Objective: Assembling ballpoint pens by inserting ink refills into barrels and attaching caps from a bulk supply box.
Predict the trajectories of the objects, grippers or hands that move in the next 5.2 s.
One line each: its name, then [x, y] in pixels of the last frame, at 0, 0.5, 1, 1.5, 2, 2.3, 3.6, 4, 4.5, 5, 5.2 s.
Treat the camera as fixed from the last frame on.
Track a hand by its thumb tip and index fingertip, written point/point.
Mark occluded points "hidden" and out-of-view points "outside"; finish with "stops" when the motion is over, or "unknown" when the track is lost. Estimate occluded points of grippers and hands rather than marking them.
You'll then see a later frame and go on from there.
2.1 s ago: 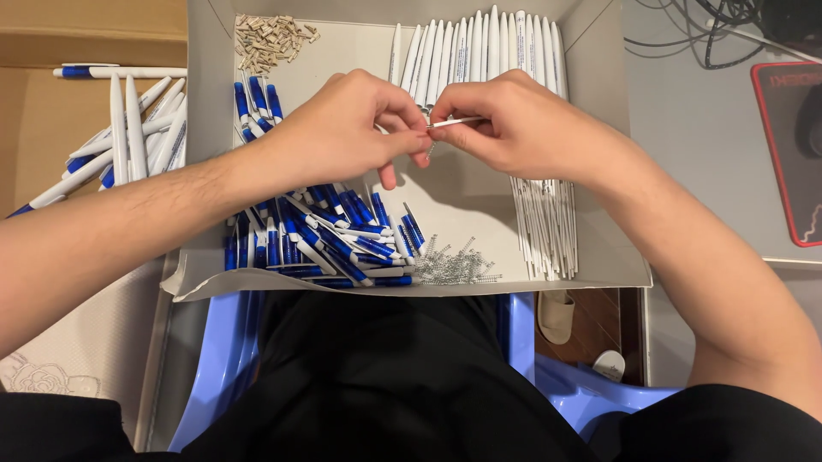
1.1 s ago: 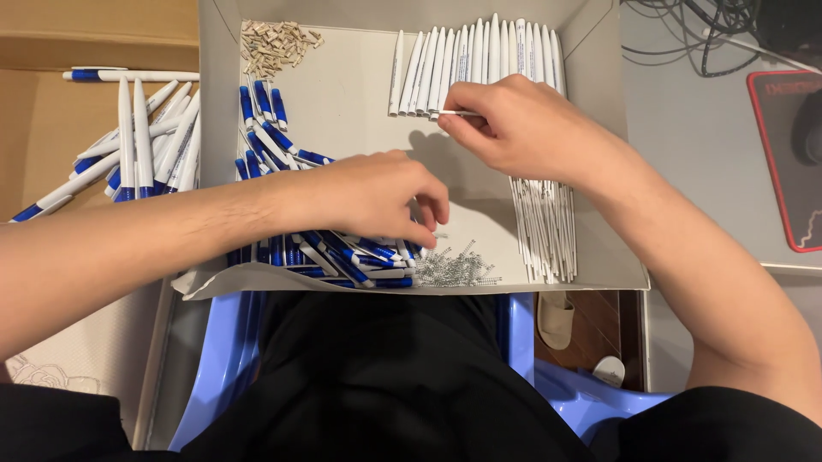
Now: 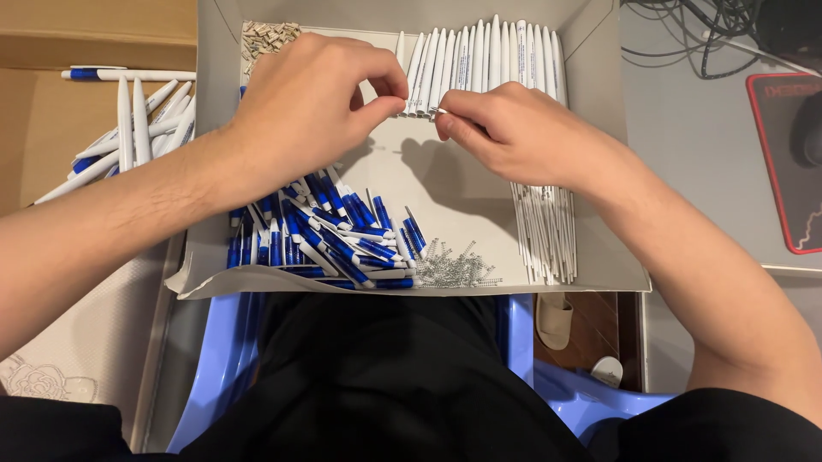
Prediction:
small metal spring: [407, 103] [431, 114] [439, 105] [441, 113] [432, 113] hidden hidden hidden hidden hidden hidden
white pen barrel: [401, 54] [401, 54] [401, 54] [395, 98] [394, 117] [402, 129] [441, 123] [442, 136] stops
left hand: [397, 96]/[398, 107] [417, 110]/[414, 117] [376, 83]/[393, 72] [377, 88]/[384, 98] [398, 123]/[386, 112] [406, 132]/[397, 123] [412, 118]/[416, 98] [264, 58]/[274, 65] [266, 49]/[263, 60] [389, 57]/[385, 52] [431, 103]/[434, 106]
right hand: [444, 121]/[459, 145] [444, 127]/[454, 144] [447, 115]/[458, 136] [457, 119]/[454, 115] [450, 114]/[438, 115] [453, 125]/[434, 124] [435, 140]/[464, 147] [438, 159]/[456, 160] stops

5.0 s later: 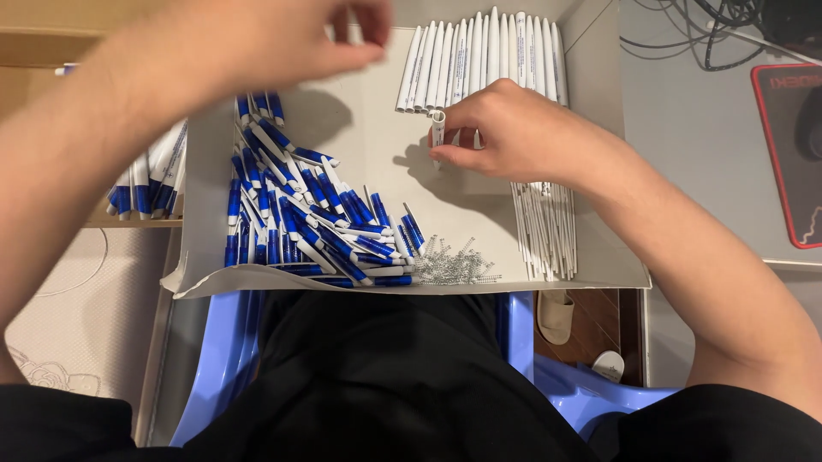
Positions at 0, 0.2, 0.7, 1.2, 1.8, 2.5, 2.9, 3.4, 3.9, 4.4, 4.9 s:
blue pen cap with white clip: [315, 158] [315, 158] [315, 158] [315, 158] [315, 158] [315, 158] [320, 160] [368, 66] [408, 65] [429, 87] [432, 96]
left hand: [382, 55]/[380, 49] [426, 101]/[429, 104] [426, 108]/[433, 119] [424, 114]/[433, 121] [423, 123]/[432, 111] [326, 149]/[335, 156] [298, 144]/[310, 160] [360, 79]/[375, 57] [406, 74]/[407, 52] [427, 97]/[429, 73] [428, 108]/[432, 81]

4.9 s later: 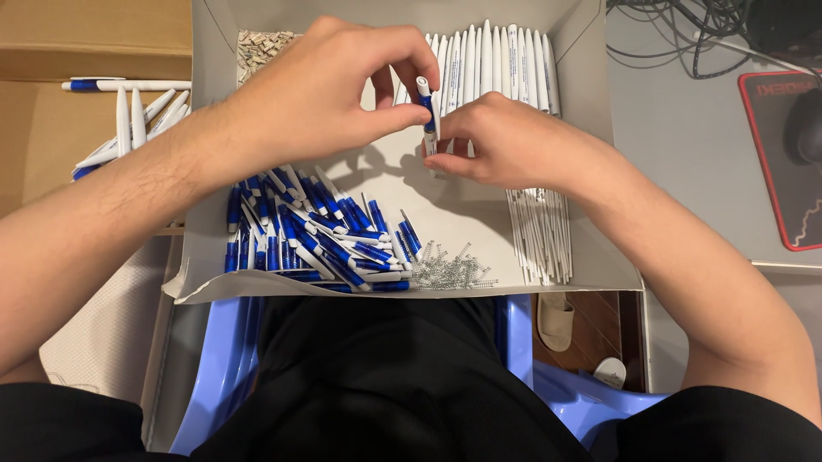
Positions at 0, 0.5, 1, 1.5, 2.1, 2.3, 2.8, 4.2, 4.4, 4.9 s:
white pen barrel: [432, 149] [428, 120] [437, 113] [472, 167] [471, 127] [467, 149] [477, 149] [459, 159] stops
blue pen cap with white clip: [428, 105] [399, 70] [373, 110] [380, 172] [376, 131] [380, 154] [382, 159] [371, 166] stops
left hand: [424, 117]/[429, 92] [400, 89]/[403, 64] [373, 125]/[367, 115] [380, 186]/[381, 167] [375, 149]/[380, 128] [381, 170]/[385, 148] [382, 175]/[386, 154] [353, 186]/[369, 163] [356, 183]/[366, 165] [359, 182]/[366, 166]
right hand: [430, 165]/[445, 166] [426, 144]/[458, 151] [431, 117]/[427, 126] [476, 177]/[469, 169] [500, 134]/[487, 118] [502, 152]/[489, 140] [522, 151]/[523, 140] [523, 153]/[517, 158] [515, 146]/[514, 179] [514, 151]/[515, 195]

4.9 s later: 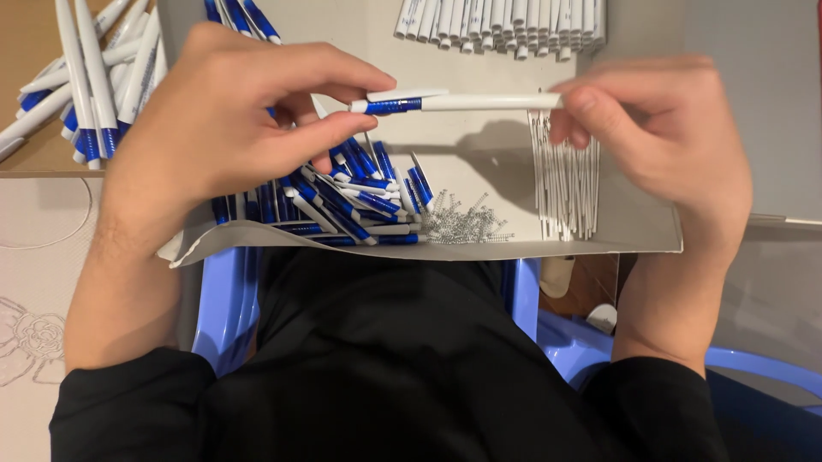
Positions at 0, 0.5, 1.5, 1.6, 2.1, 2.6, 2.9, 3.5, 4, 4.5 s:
blue pen cap with white clip: [388, 104] [388, 100] [379, 84] [381, 90] [381, 96] [388, 107] stops
left hand: [372, 121]/[381, 101] [370, 110]/[380, 86] [362, 93]/[366, 72] [368, 99]/[368, 80] [367, 105]/[365, 93] [377, 112]/[376, 95] [379, 113]/[378, 96] [394, 112]/[371, 97] [388, 106]/[376, 98] [387, 105]/[379, 99]
right hand: [568, 85]/[559, 142] [548, 101]/[542, 96] [552, 84]/[544, 89] [545, 98]/[540, 80] [549, 97]/[529, 88] [558, 82]/[543, 102] [541, 111]/[520, 79] [545, 106]/[524, 80] [534, 130]/[545, 97] [539, 122]/[525, 94]

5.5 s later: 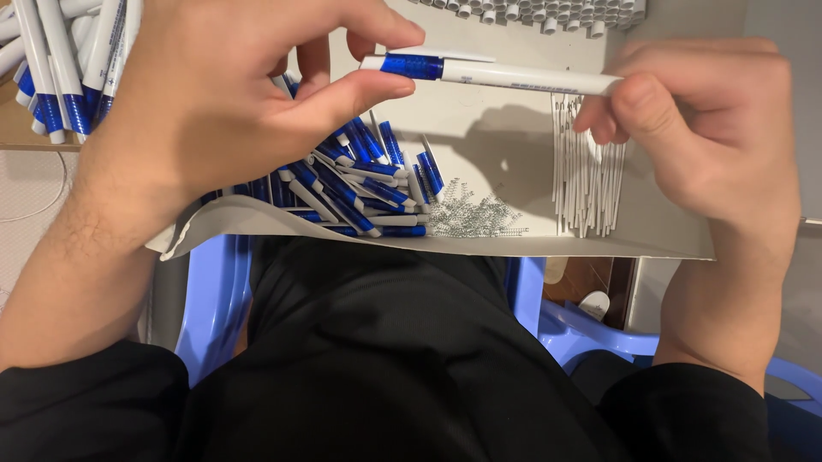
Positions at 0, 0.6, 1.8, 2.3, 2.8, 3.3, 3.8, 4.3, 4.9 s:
white pen barrel: [539, 80] [538, 87] hidden [27, 6] hidden hidden hidden hidden hidden
thin white ink refill: hidden hidden hidden hidden hidden hidden hidden [553, 129] [533, 123]
right hand: [618, 77]/[587, 130] [601, 74]/[586, 117] [557, 129]/[539, 130] [540, 171]/[533, 173] [549, 173]/[537, 176] [582, 130]/[600, 160] [553, 151]/[608, 176] [580, 143]/[624, 168] [545, 102]/[546, 113]

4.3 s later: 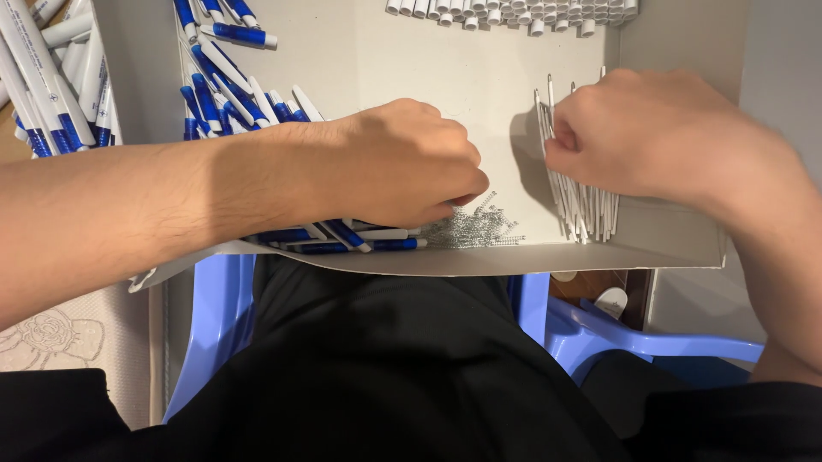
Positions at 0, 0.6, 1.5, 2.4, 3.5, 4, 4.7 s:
thin white ink refill: [542, 131] [515, 127] [503, 123] [509, 117] [506, 123] [507, 124] [500, 138]
small metal spring: hidden hidden hidden [545, 78] [536, 95] [530, 104] [505, 129]
left hand: [444, 195]/[433, 194] [442, 202]/[438, 202] [463, 176]/[463, 189] [539, 83]/[536, 110] [533, 107]/[526, 116] [526, 114]/[526, 118] [501, 128]/[493, 129]
right hand: [571, 144]/[618, 168] [527, 105]/[529, 116] [523, 121]/[518, 118] [515, 135]/[506, 137] [508, 137]/[521, 145] [512, 138]/[527, 144] [509, 145]/[505, 144]

